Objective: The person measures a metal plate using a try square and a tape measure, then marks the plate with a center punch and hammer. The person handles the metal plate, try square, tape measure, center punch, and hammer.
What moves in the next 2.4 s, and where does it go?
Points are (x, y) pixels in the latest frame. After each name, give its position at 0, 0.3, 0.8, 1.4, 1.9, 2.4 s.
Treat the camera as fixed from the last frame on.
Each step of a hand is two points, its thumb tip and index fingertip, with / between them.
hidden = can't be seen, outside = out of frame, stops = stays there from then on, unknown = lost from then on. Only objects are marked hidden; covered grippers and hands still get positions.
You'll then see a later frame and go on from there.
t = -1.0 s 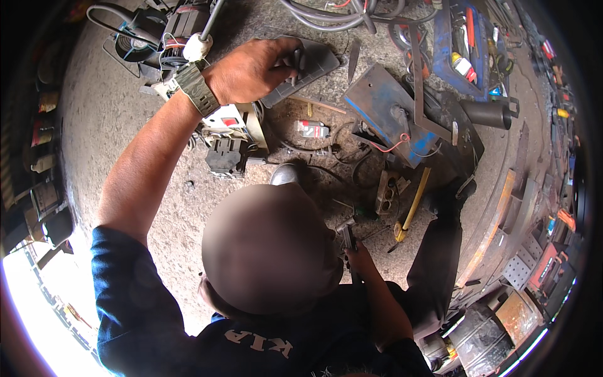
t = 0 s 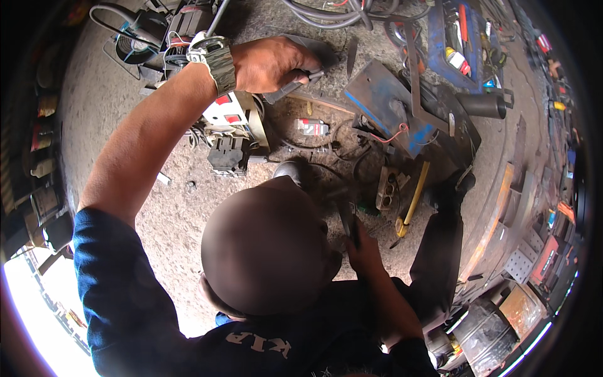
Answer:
steel hammer: (347, 215) (380, 130) (355, 106) (366, 210) (354, 216) (356, 215)
metal center punch: (312, 75) (311, 76) (297, 79) (292, 50) (315, 49) (312, 51)
left hand: (302, 78)/(316, 70) (303, 81)/(318, 71) (299, 79)/(309, 70) (288, 57)/(291, 51) (309, 58)/(315, 40) (308, 61)/(312, 43)
right hand: (345, 239)/(357, 217) (361, 180)/(387, 146) (353, 153)/(371, 119) (359, 238)/(369, 219) (350, 236)/(356, 220) (352, 235)/(359, 219)

